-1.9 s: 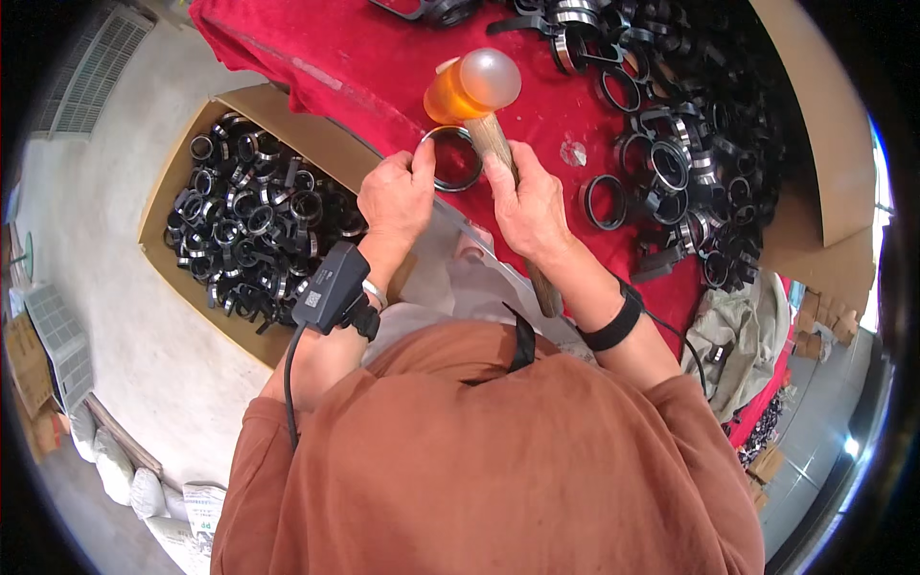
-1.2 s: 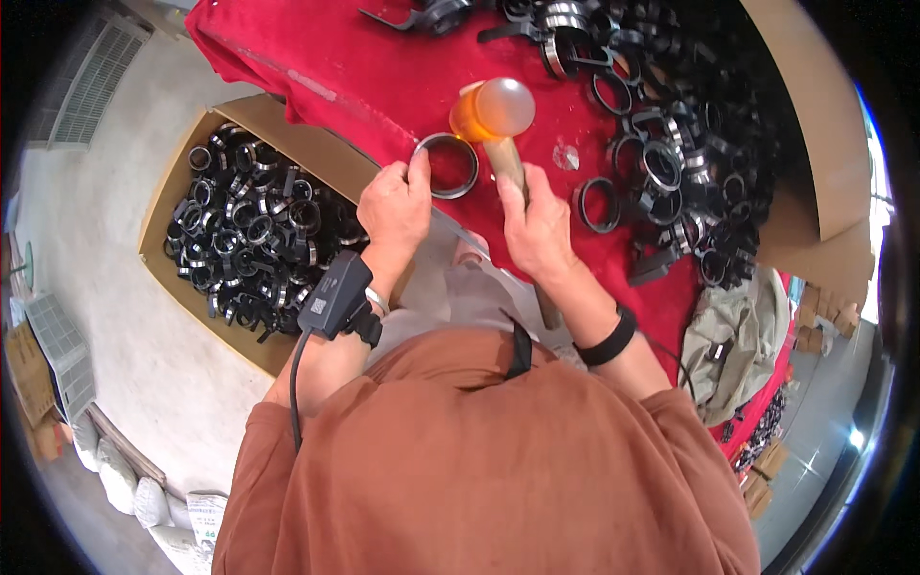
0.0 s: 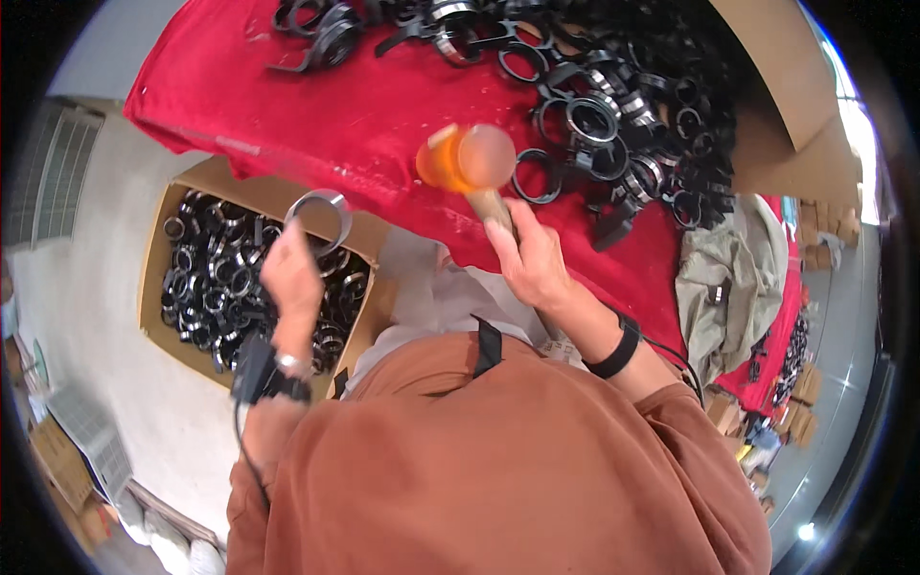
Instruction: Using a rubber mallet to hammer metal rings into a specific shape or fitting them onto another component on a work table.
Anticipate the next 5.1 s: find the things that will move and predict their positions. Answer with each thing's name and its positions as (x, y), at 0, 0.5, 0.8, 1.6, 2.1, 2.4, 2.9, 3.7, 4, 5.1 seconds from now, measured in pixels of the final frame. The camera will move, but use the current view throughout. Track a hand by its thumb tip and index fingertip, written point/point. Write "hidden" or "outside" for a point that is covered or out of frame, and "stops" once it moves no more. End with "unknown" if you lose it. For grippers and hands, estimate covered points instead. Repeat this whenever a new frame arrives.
amber rubber mallet with wooden handle: (473, 170) (511, 269) (529, 266) (464, 157) (433, 155) (472, 174) (401, 80) (395, 77) (370, 107) (455, 135)
black and silver ring clamp: (591, 121) (591, 121) (589, 126) (392, 165) (377, 168) (372, 157) (374, 159) (370, 169) stops
left hand: (293, 231)/(299, 225) (482, 160)/(471, 144) (580, 115)/(546, 115) (381, 145)/(360, 155) (374, 201)/(374, 220) (357, 176)/(362, 207) (363, 173)/(368, 203) (362, 177)/(363, 201) (364, 179)/(366, 200) (357, 178)/(364, 193)
right hand: (492, 227)/(499, 209) (533, 312)/(535, 288) (548, 311)/(549, 291) (487, 218)/(485, 206) (456, 209)/(461, 199) (467, 240)/(472, 208) (409, 173)/(409, 118) (436, 138)/(437, 90) (395, 152)/(399, 109) (465, 199)/(484, 145)

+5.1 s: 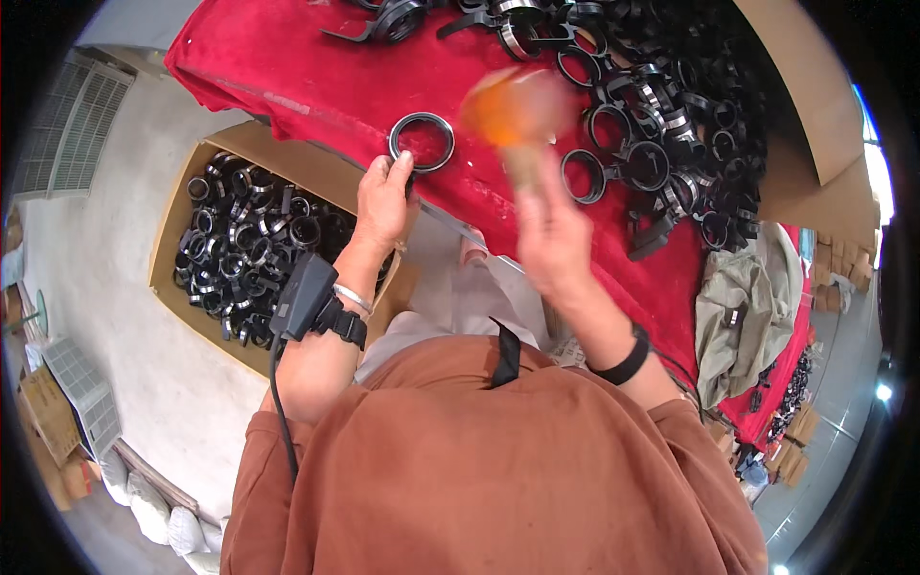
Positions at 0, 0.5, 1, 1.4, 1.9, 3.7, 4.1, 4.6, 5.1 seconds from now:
amber rubber mallet with wooden handle: (519, 122) (494, 172) (504, 177) (496, 103) (452, 102) (501, 116) (494, 179) (503, 168) (486, 176)
left hand: (406, 154)/(410, 170) (405, 148)/(411, 166) (413, 150)/(412, 173) (398, 132)/(395, 170) (404, 137)/(394, 173) (402, 132)/(393, 166) (397, 133)/(398, 164) (423, 175)/(416, 171) (415, 176)/(410, 172)
right hand: (522, 185)/(546, 136) (509, 231)/(521, 182) (515, 232)/(521, 200) (503, 160)/(507, 159) (461, 143)/(472, 124) (507, 167)/(511, 153) (506, 228)/(509, 205) (501, 215)/(512, 183) (497, 237)/(504, 207)

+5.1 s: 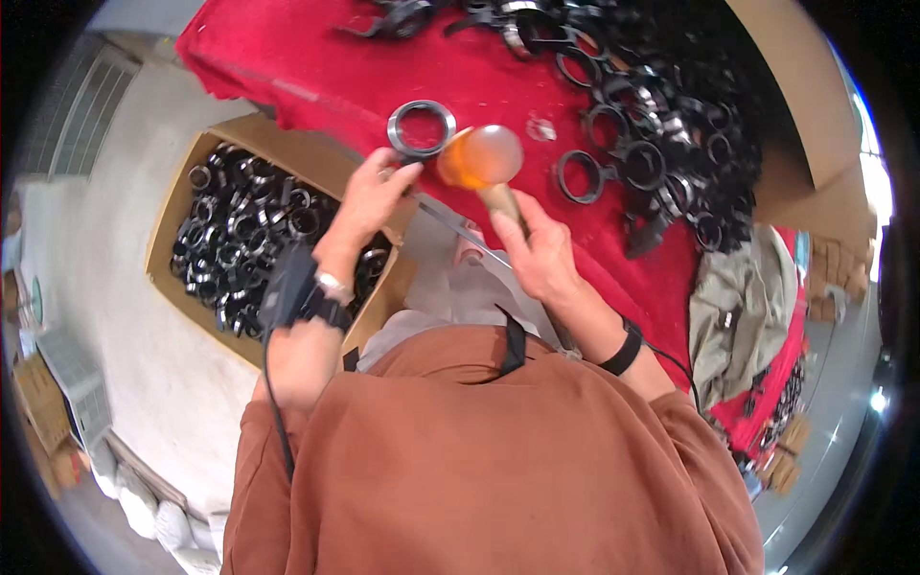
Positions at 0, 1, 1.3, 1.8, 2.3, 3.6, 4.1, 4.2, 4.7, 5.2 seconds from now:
amber rubber mallet with wooden handle: (486, 167) (558, 267) (551, 235) (501, 159) (501, 177) (480, 39) (419, 100) (430, 91) (505, 82) (525, 75)
black and silver ring clamp: (579, 177) (572, 175) (422, 132) (433, 131) (438, 130) (438, 139) (435, 143) (438, 140) (432, 138) (431, 132)
left hand: (416, 166)/(411, 164) (594, 145)/(589, 142) (391, 193)/(390, 177) (403, 143)/(399, 175) (415, 142)/(416, 176) (412, 145)/(414, 166) (410, 149)/(413, 166) (412, 150)/(414, 168) (410, 146)/(408, 158) (408, 142)/(412, 158)
right hand: (495, 226)/(502, 199) (573, 307)/(575, 276) (562, 280)/(563, 249) (506, 214)/(516, 188) (515, 227)/(523, 190) (487, 124)/(497, 73) (458, 142)/(460, 102) (463, 143)/(466, 111) (516, 133)/(520, 108) (535, 150)/(540, 113)

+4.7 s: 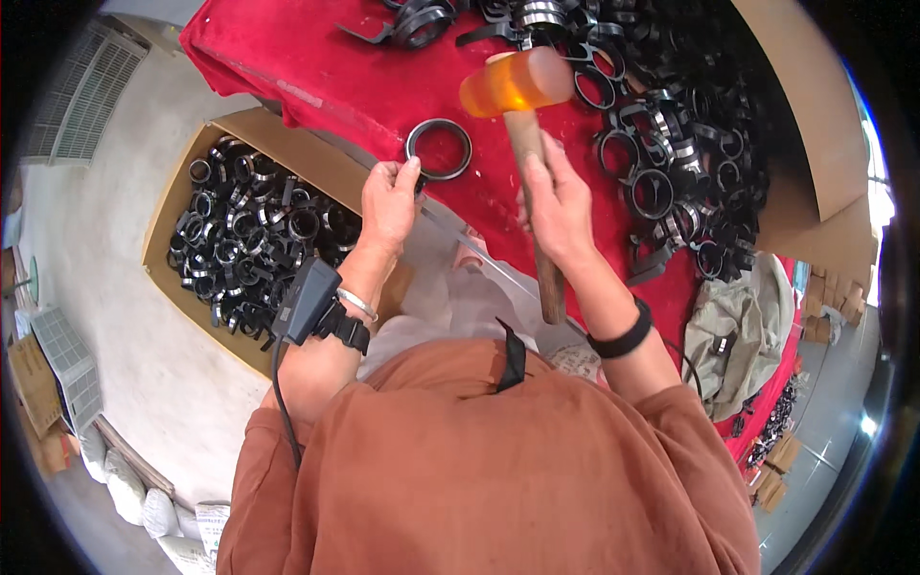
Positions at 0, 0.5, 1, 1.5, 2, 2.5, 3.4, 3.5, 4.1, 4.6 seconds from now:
amber rubber mallet with wooden handle: (519, 101) (541, 97) (564, 176) (502, 204) (556, 100) (539, 56) (539, 82) (494, 121) (456, 68) (528, 184)
left hand: (416, 159)/(413, 171) (415, 155)/(417, 170) (414, 156)/(412, 169) (429, 151)/(414, 174) (428, 158)/(425, 184) stops
right hand: (527, 156)/(532, 128) (546, 177)/(554, 137) (559, 256)/(574, 207) (504, 261)/(516, 258) (544, 171)/(545, 160) (516, 126)/(531, 128) (511, 147)/(532, 154) (493, 157)/(515, 166) (459, 137)/(480, 139) (537, 230)/(539, 239)

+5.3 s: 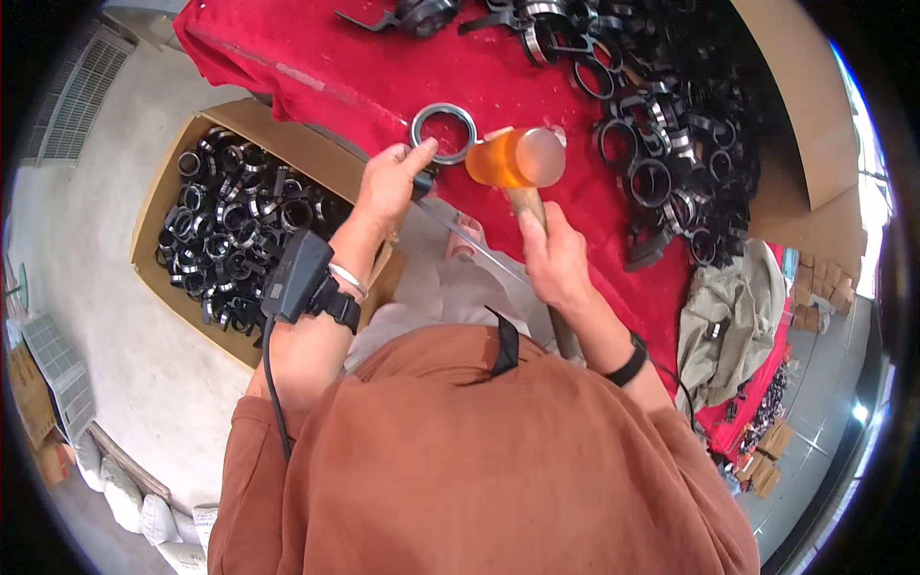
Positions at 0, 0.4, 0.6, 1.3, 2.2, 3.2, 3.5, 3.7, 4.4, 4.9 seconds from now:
amber rubber mallet with wooden handle: (517, 170) (505, 108) (541, 75) (501, 71) (557, 247) (541, 161) (495, 190) (539, 113) (483, 85) (453, 79)
black and silver ring clamp: (540, 43) (540, 43) (540, 43) (540, 43) (540, 43) (440, 133) stops
left hand: (433, 139)/(429, 165) (430, 140)/(427, 167) (430, 142)/(426, 167) (431, 143)/(430, 167) (395, 129)/(386, 111) (420, 147)/(411, 177) (425, 144)/(418, 173) (426, 146)/(418, 173) (423, 143)/(415, 169) (422, 148)/(412, 169)
right hand: (525, 216)/(535, 219) (506, 145)/(524, 154) (531, 126)/(540, 137) (494, 121)/(506, 131) (563, 289)/(562, 283) (545, 217)/(546, 207) (504, 224)/(515, 210) (538, 187)/(542, 168) (491, 125)/(515, 129) (461, 118)/(484, 130)

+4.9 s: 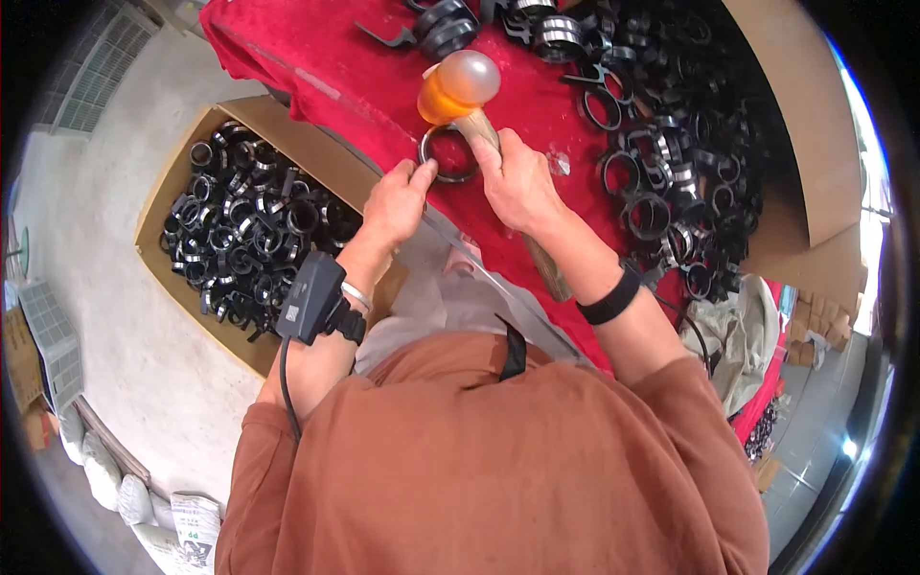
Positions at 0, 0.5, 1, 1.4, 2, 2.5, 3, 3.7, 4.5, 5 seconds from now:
amber rubber mallet with wooden handle: (464, 101) (483, 100) (533, 93) (540, 105) (522, 180) (523, 196) (526, 152) (457, 106) (547, 149) (575, 214)
black and silver ring clamp: (450, 152) (450, 151) (450, 153) (447, 151) (445, 151) (445, 149) (449, 149) (449, 151) (395, 176) hidden
left hand: (430, 164)/(418, 184) (428, 158)/(419, 181) (428, 162)/(419, 185) (429, 162)/(418, 184) (423, 163)/(413, 186) (423, 162)/(414, 178) (429, 167)/(418, 184) (429, 164)/(420, 180) (371, 196)/(372, 210) unknown
right hand: (469, 140)/(491, 153) (488, 139)/(508, 155) (533, 132)/(528, 161) (535, 159)/(548, 172) (518, 217)/(532, 231) (524, 245)/(533, 252) (528, 217)/(525, 227) (466, 141)/(473, 167) (552, 183)/(536, 211) (576, 242)/(574, 243)

